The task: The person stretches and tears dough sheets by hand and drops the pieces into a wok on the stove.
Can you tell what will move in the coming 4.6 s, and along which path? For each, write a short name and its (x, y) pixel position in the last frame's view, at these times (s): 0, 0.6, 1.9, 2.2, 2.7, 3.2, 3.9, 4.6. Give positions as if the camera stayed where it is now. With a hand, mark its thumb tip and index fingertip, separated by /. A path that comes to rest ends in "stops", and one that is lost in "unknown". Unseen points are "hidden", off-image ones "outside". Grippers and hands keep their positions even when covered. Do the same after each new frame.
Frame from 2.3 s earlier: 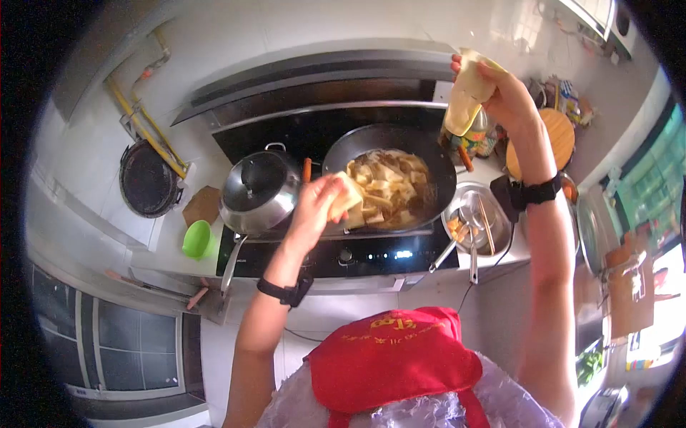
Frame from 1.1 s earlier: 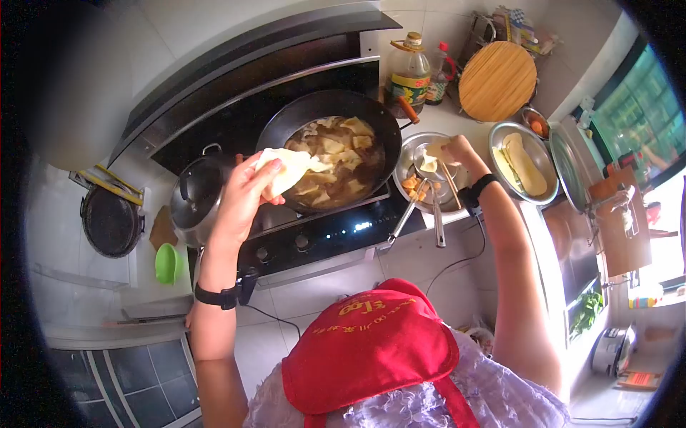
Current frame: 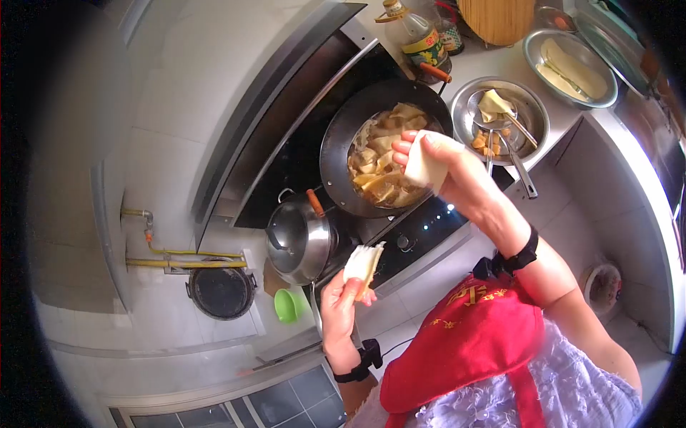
torn dough piece: (424, 163) (401, 202) (421, 172) (458, 143) (453, 161) (407, 203) (376, 222) (362, 218)
small dough scrap: (362, 265) hidden hidden (366, 165) (374, 142) hidden hidden hidden
left hand: (355, 274)/(367, 270) (387, 239)/(384, 231) (343, 186)/(351, 186) (356, 159)/(358, 157) (361, 145)/(342, 132) (374, 192)/(401, 207) (349, 203)/(355, 193) (307, 201)/(318, 186)
right hand: (427, 135)/(406, 135) (387, 217)/(385, 187) (409, 180)/(414, 158) (432, 154)/(433, 140) (437, 176)/(438, 171) (383, 218)/(382, 229) (381, 255)/(378, 250) (378, 236)/(372, 232)

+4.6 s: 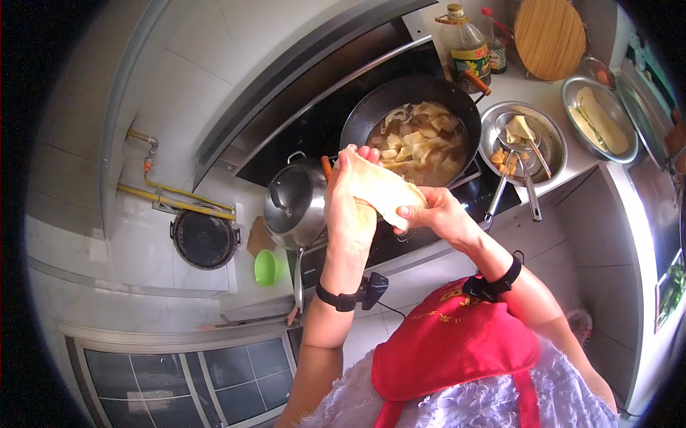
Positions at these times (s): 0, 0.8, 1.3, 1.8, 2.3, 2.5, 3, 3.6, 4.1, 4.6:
torn dough piece: (383, 190) (398, 169) (405, 187) (405, 171) (405, 165) (399, 160) (382, 129) (386, 132) hidden hidden
left hand: (341, 156)/(353, 147) (393, 186)/(393, 152) (409, 184)/(414, 177) (403, 196)/(417, 202) (385, 208)/(395, 215) (374, 206)/(387, 201) (340, 208)/(348, 196) (329, 253)/(336, 246) (357, 241)/(365, 239) (368, 247)/(376, 244)
right hand: (400, 209)/(392, 205) (391, 156)/(385, 147) (389, 173)/(396, 162) (393, 143)/(407, 146) (402, 129)/(413, 131) (394, 116)/(402, 121) (369, 121)/(368, 119) (403, 99)/(406, 95) (535, 123)/(534, 123) (524, 135)/(518, 116)

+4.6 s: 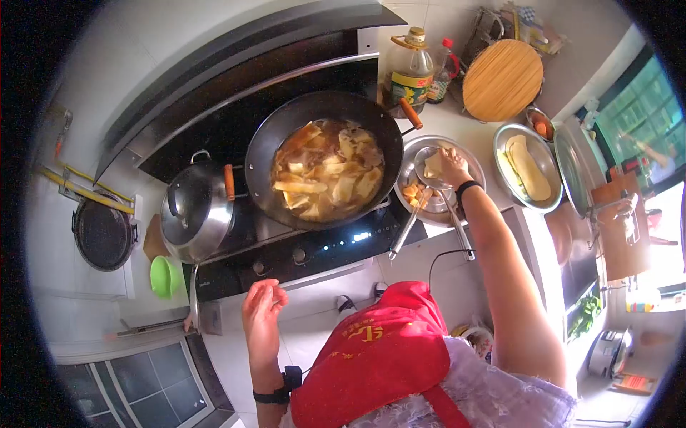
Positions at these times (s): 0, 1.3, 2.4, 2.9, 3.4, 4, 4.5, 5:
long dough strip: (434, 165) (398, 266) (334, 233) (330, 226) (255, 378) (277, 303) (209, 239) (240, 127)
left hand: (268, 287)/(276, 283) (428, 256)/(395, 213) (219, 208)/(236, 204) (210, 212)/(226, 212) (324, 281)/(337, 225) (335, 282)/(341, 271) (276, 264)/(268, 247) (241, 292)/(244, 288)
right hand: (444, 171)/(443, 151) (452, 171)/(447, 161) (404, 204)/(394, 188) (406, 176)/(394, 168) (285, 256)/(319, 218) (324, 209)/(348, 202) (240, 134)/(255, 136) (262, 100)/(268, 98)

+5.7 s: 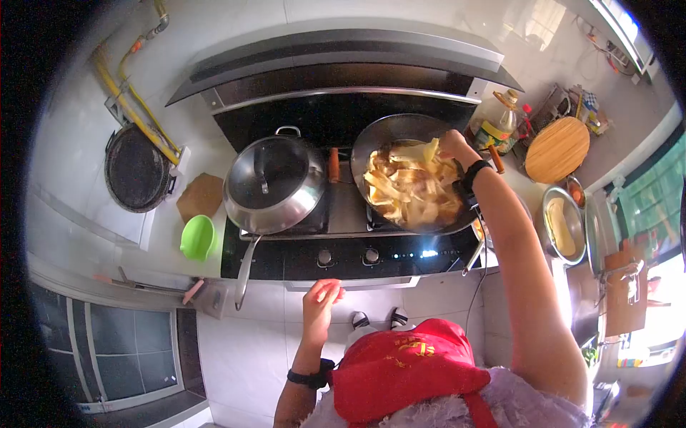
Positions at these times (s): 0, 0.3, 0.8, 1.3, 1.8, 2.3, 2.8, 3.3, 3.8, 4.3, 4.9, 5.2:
oval dough sheet: (560, 226) (560, 226) (560, 226) (560, 226) (556, 219) (557, 217) (572, 231) (574, 200) (463, 240) (458, 224) (479, 212) (486, 200)
left hand: (337, 285)/(339, 283) (364, 285)/(366, 285) (457, 269)/(458, 269) (523, 258)/(521, 258) (518, 262)/(516, 261) (522, 259)/(520, 258) (536, 252)/(533, 252) (543, 215)/(548, 217) (453, 232)/(455, 221) (435, 203)/(432, 193) (427, 163)/(423, 161) (489, 142)/(483, 140)
right hand: (442, 158)/(448, 150) (480, 149)/(479, 157) (587, 233)/(586, 236) (555, 230)/(554, 232) (542, 218)/(540, 215) (543, 218)/(543, 215) (581, 219)/(580, 217) (610, 192)/(608, 191) (499, 236)/(485, 232) (496, 231)/(492, 231) (529, 230)/(527, 232) (515, 246)/(509, 239)

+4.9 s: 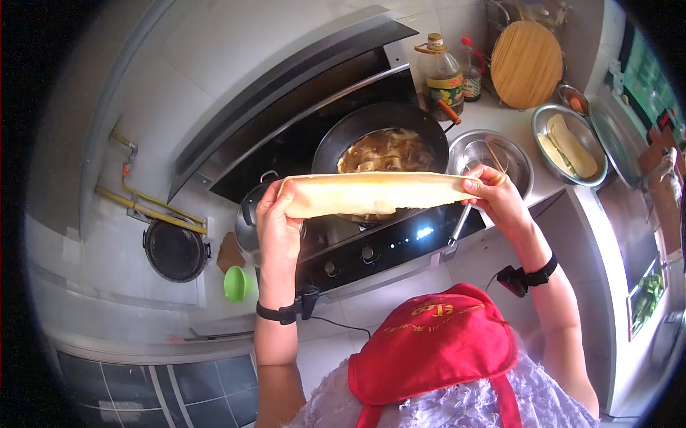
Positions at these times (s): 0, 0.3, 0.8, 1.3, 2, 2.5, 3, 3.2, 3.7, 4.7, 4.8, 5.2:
oval dough sheet: (375, 193) (365, 181) (384, 193) (391, 200) (371, 207) (398, 228) (393, 221) (404, 223) (377, 208) (406, 201) (403, 208) (391, 220)
left hand: (288, 182)/(294, 179) (288, 149)/(296, 146) (383, 150)/(382, 145) (366, 169)/(385, 164) (331, 147)/(351, 147) (387, 177)/(381, 169) (362, 151)/(360, 162) (393, 159)/(378, 166) (310, 129)/(324, 143) (341, 173)/(389, 177) (352, 165)/(403, 167) (371, 168)/(396, 168)
right hand: (465, 180)/(466, 182) (458, 203)/(452, 199) (391, 229)/(374, 206) (387, 208)/(375, 212) (393, 252)/(396, 248) (389, 243)/(376, 238) (388, 245)/(383, 243) (380, 248)/(376, 244) (396, 244)/(392, 250) (390, 185)/(381, 179) (385, 200)/(379, 192) (385, 239)/(386, 237)

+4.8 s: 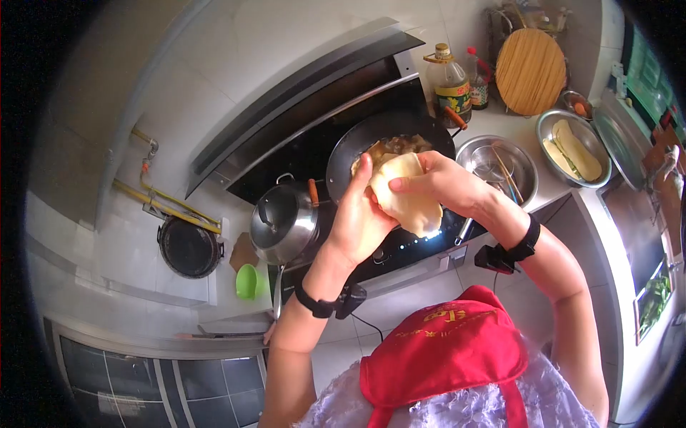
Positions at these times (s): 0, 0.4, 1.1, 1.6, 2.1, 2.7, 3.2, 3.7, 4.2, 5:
oval dough sheet: (407, 195) (396, 207) (401, 184) (371, 195) (358, 188) (346, 185) (359, 166) (354, 165) (344, 174) (352, 174)
left hand: (362, 156)/(408, 161) (378, 159)/(401, 162) (334, 169)/(399, 159) (342, 145)/(362, 140) (351, 154)/(331, 126) (324, 141)/(313, 124) (369, 144)/(361, 116) (323, 129)/(338, 114) (328, 138)/(320, 117) (348, 130)/(330, 104)
right hand: (391, 188)/(386, 183) (391, 227)/(393, 227) (380, 163)/(377, 172) (382, 222)/(381, 237) (391, 223)/(385, 237) (404, 246)/(397, 237) (375, 201)/(380, 210) (396, 208)/(394, 212) (399, 232)/(390, 218) (378, 211)/(375, 220)

